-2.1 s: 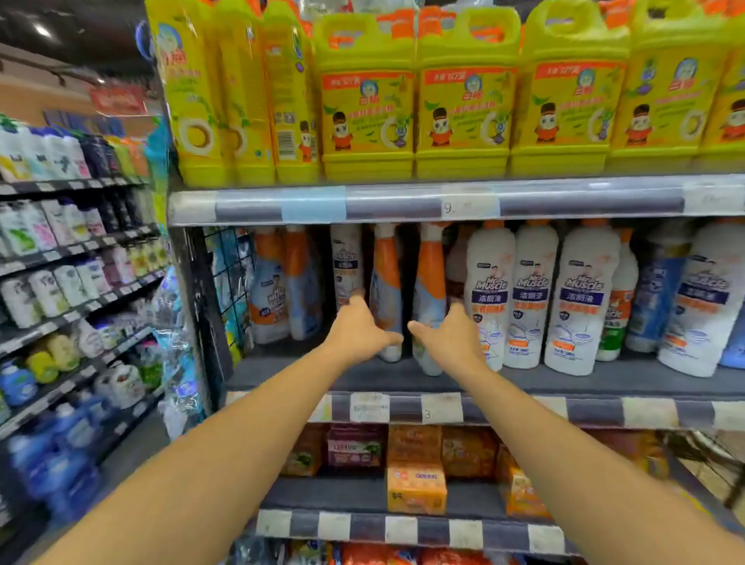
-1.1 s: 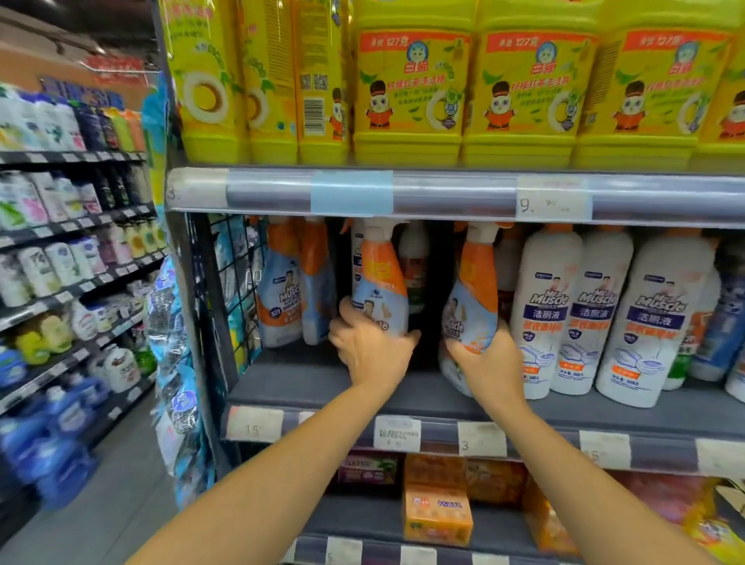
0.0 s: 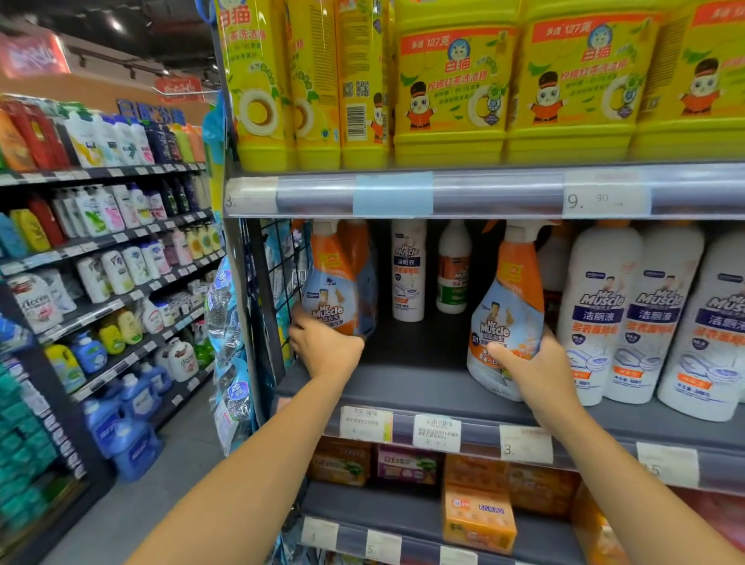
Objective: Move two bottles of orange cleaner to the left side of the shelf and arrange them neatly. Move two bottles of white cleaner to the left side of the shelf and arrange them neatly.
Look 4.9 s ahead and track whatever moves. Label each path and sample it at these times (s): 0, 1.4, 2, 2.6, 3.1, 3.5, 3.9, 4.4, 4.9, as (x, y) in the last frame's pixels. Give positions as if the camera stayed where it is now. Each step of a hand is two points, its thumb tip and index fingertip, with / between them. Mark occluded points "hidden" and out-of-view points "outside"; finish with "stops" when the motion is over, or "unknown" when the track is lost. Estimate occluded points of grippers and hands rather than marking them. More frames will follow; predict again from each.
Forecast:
orange and blue spray bottle: (509, 315) (362, 310) (330, 306) (327, 301) stops
left hand: (362, 335)/(301, 305) (355, 412)/(339, 393) (355, 412)/(338, 396) (348, 413)/(340, 394) (344, 414)/(337, 398) (342, 415)/(336, 397) (342, 419)/(334, 398) (452, 397)/(449, 383) (601, 370)/(547, 317)
right hand: (487, 345)/(506, 324) (354, 352)/(366, 321) (326, 365)/(343, 335) (374, 297)/(337, 303) (366, 301)/(325, 309) (336, 350)/(357, 330) (352, 358)/(364, 340) (514, 392)/(512, 388) (648, 389)/(654, 376)

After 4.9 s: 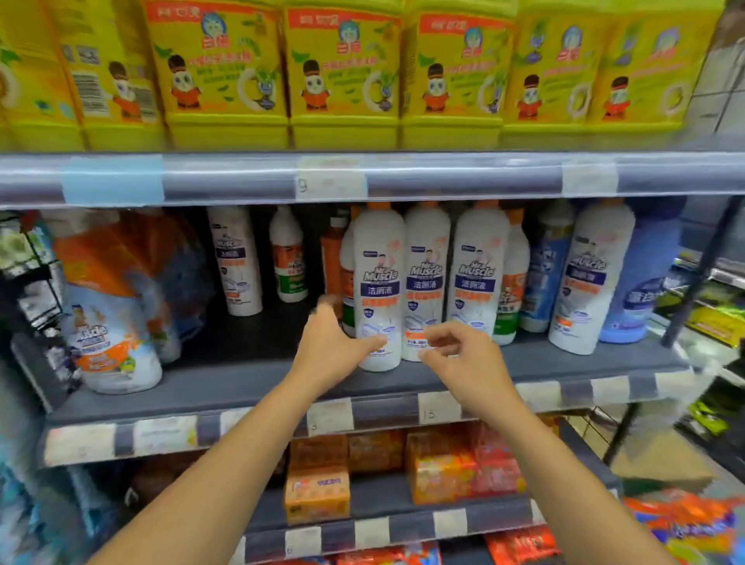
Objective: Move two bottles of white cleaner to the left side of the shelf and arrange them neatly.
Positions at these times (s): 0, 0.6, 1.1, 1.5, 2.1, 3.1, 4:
white toilet cleaner bottle: (378, 287) (377, 286) (360, 285) (326, 288) (246, 290) (232, 267) (232, 260)
white toilet cleaner bottle: (477, 275) (473, 282) (489, 286) (508, 290) (374, 337) (305, 311) (313, 312)
left hand: (386, 338)/(347, 296) (405, 320)/(368, 294) (389, 325)/(351, 301) (356, 331)/(322, 300) (277, 327)/(248, 298) (271, 309)/(216, 293) (265, 305)/(218, 294)
right hand: (418, 348)/(421, 336) (456, 315)/(478, 302) (464, 316)/(479, 304) (484, 308)/(490, 295) (361, 368)/(361, 348) (296, 334)/(300, 317) (307, 334)/(311, 316)

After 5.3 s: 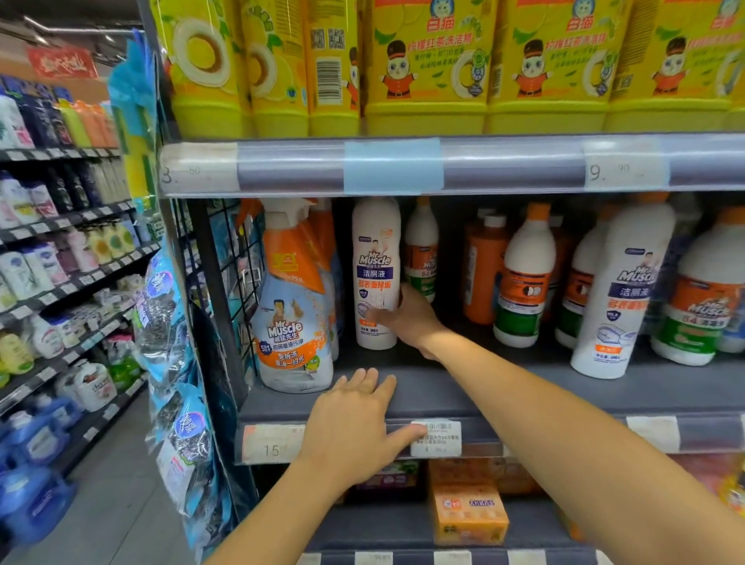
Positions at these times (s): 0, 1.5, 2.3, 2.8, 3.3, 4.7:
white toilet cleaner bottle: (376, 274) (401, 266) (401, 266) (401, 266) (401, 266) hidden
white toilet cleaner bottle: (624, 289) (637, 284) (622, 285) (652, 304) (511, 319) (392, 280)
white toilet cleaner bottle: outside outside outside outside (652, 343) (480, 314)
left hand: (423, 425)/(391, 367) (660, 345)/(599, 307) (637, 331)/(583, 308) (643, 335)/(593, 312) (507, 346)/(455, 326) (411, 319)/(359, 298)
right hand: (363, 314)/(376, 291) outside outside outside (649, 376)/(635, 354) (470, 341)/(470, 322)

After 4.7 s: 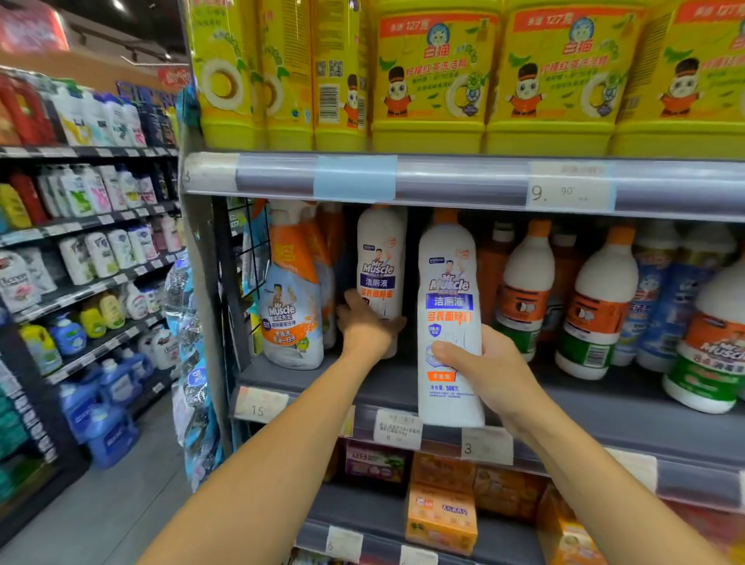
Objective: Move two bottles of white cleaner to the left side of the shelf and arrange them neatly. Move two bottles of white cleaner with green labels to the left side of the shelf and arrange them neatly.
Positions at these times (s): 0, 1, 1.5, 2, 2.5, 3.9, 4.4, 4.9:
white toilet cleaner bottle: (449, 319) (380, 299) (372, 292) (362, 293) (357, 298) stops
white bottle with green label: (525, 291) (525, 291) (525, 291) (525, 291) (525, 291) (453, 304) (446, 315) (448, 315)
white bottle with green label: (598, 304) (598, 304) (598, 304) (598, 304) (598, 304) (519, 298) (449, 271) (450, 265)
left hand: (403, 319)/(359, 294) (332, 346)/(336, 333) (376, 375)/(347, 327) (372, 370)/(338, 330) (511, 361)/(496, 332) (481, 345)/(440, 316) (474, 362)/(436, 326) (476, 362)/(438, 324)
right hand: (432, 341)/(438, 325) (359, 341)/(375, 310) (360, 354)/(374, 327) (392, 366)/(401, 347) (580, 355)/(597, 341) (494, 328)/(505, 314) (463, 284)/(457, 289) (450, 287)/(457, 287)

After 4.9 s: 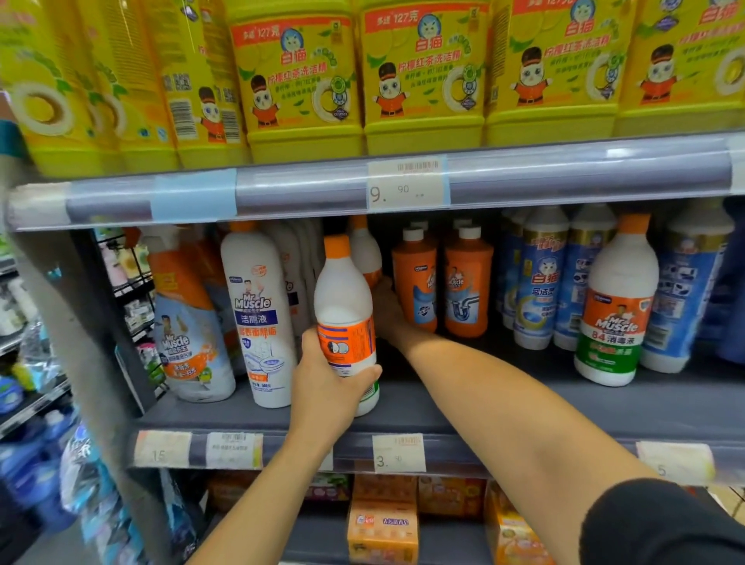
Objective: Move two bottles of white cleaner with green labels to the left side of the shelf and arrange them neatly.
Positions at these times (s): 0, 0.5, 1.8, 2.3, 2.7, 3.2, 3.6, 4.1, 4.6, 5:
white bottle with green label: (346, 325) (342, 322) (353, 289) (353, 288) (364, 288) stops
white bottle with green label: (618, 301) (618, 301) (618, 301) (618, 301) (618, 301) (608, 301) (603, 300) (517, 307) (350, 309) (345, 311)
left hand: (381, 370)/(340, 335) (378, 368)/(335, 340) (382, 336)/(345, 308) (385, 341)/(356, 329) (501, 340)/(482, 322) (649, 347)/(580, 306) (652, 339)/(588, 305) (558, 346)/(508, 309) (389, 336)/(342, 315) (386, 337)/(331, 314)
right hand: (365, 293)/(370, 293) (357, 324)/(361, 324) (466, 426)/(477, 381) (466, 426)/(479, 385) (506, 430)/(510, 393) (702, 432)/(682, 398) (706, 431)/(680, 395) (698, 432)/(686, 405) (694, 429)/(687, 406) (684, 426)/(684, 402)

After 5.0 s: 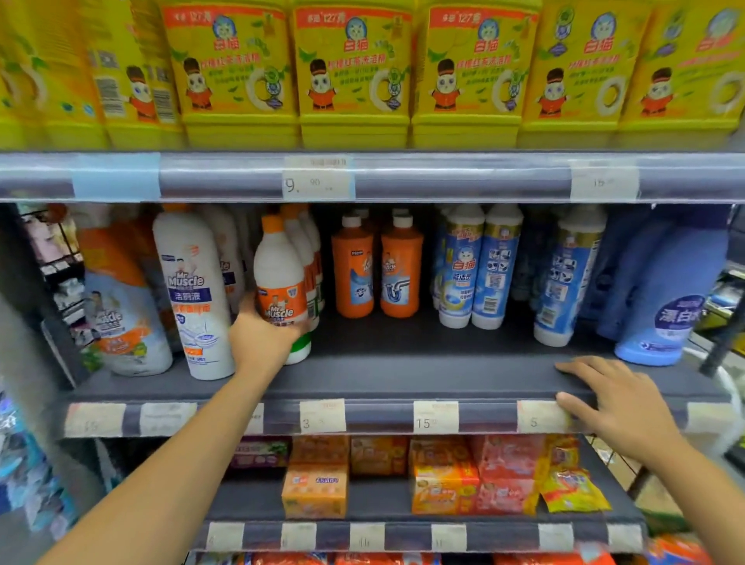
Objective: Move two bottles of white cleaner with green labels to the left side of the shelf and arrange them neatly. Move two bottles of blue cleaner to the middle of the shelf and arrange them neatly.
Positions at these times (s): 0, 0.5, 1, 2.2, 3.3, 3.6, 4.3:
blue-label cleaner bottle: (567, 277) (567, 277) (567, 277) (567, 277) (568, 273) (559, 270) (468, 285)
blue-label cleaner bottle: (594, 265) (594, 265) (594, 265) (594, 265) (594, 265) (594, 265) (568, 268)
left hand: (318, 315)/(268, 294) (305, 324)/(259, 312) (397, 361)/(394, 355) (488, 295)/(471, 269) (595, 300)/(546, 272) (589, 296)/(546, 278) (498, 305)/(471, 277)
right hand: (555, 388)/(561, 369) (538, 387)/(547, 366) (496, 354)/(496, 347) (470, 302)/(472, 279) (613, 295)/(610, 284) (621, 282)/(603, 274) (547, 288)/(571, 275)

